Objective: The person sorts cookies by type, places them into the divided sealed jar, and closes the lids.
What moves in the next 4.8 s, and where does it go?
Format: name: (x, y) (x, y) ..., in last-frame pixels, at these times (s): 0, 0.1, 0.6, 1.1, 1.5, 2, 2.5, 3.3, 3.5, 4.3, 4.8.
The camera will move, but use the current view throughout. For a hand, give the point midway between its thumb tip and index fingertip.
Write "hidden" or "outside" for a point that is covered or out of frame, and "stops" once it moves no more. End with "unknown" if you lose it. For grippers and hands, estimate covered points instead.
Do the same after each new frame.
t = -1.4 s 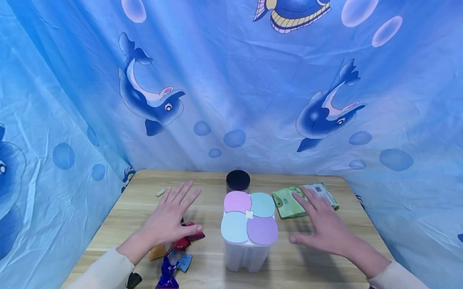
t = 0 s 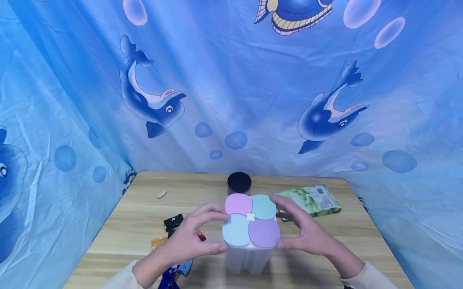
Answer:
left hand: (225, 234) (225, 235) (226, 235) (226, 235) (226, 238) (227, 234) (229, 216) (237, 208) (237, 208) (237, 208) (216, 202)
right hand: (271, 220) (270, 219) (271, 217) (270, 217) (271, 218) (271, 220) (270, 220) (267, 221) (257, 227) (253, 230) (253, 229)

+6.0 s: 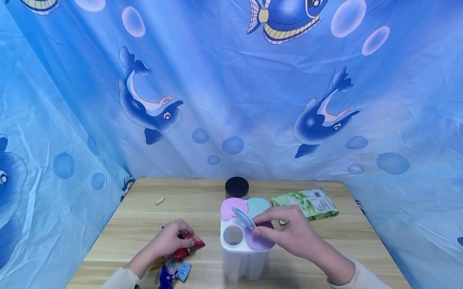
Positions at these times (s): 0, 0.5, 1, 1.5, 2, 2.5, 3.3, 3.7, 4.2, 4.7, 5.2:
red cookie packet: (194, 242) (193, 242) (194, 240) (200, 221) (213, 211) (229, 222) (237, 234) stops
left hand: (189, 241) (188, 247) (191, 240) (191, 218) (199, 207) (218, 221) (225, 235) (228, 235) (228, 238) (229, 237) (235, 240)

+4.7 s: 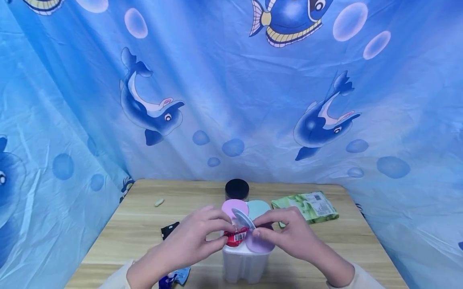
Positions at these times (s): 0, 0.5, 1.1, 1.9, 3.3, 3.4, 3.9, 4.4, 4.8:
red cookie packet: (180, 254) (180, 254) (180, 254) (180, 254) (178, 253) (178, 254) (177, 253) (177, 253) (180, 237)
left hand: (230, 240) (236, 242) (233, 242) (188, 228) (173, 253) (173, 256) (173, 256) (175, 253) (179, 235)

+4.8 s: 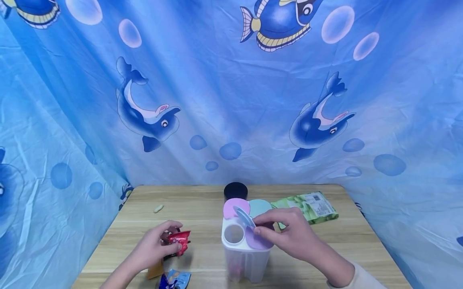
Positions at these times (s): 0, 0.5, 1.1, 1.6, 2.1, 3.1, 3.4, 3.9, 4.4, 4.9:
red cookie packet: (179, 242) (199, 223) (222, 221) (231, 227) (233, 231) (236, 232) hidden hidden hidden hidden
left hand: (178, 240) (197, 220) (221, 223) (231, 229) (232, 235) (229, 242) (220, 231) (183, 246) (163, 283) (166, 286)

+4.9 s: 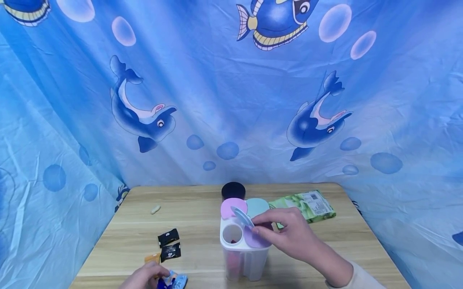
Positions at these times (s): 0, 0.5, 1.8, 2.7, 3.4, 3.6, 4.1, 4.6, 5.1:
dark blue cookie packet: (163, 283) (164, 285) (201, 239) (228, 224) (232, 230) (234, 233) (236, 238) (232, 237) (232, 237)
left hand: (163, 288) outside (188, 235) (215, 224) (221, 231) (227, 233) (232, 241) (227, 241) (202, 230)

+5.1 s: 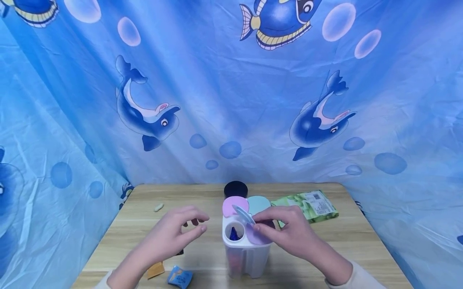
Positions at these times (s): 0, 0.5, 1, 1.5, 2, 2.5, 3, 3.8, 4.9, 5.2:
left hand: (204, 228) (222, 216) (229, 220) (223, 233) (221, 222) (223, 215) (224, 215) (216, 232) (211, 250) unknown
right hand: (249, 227) (245, 233) (245, 233) (259, 218) (264, 217) (264, 217) (264, 217) (270, 201) (273, 210) (278, 221)

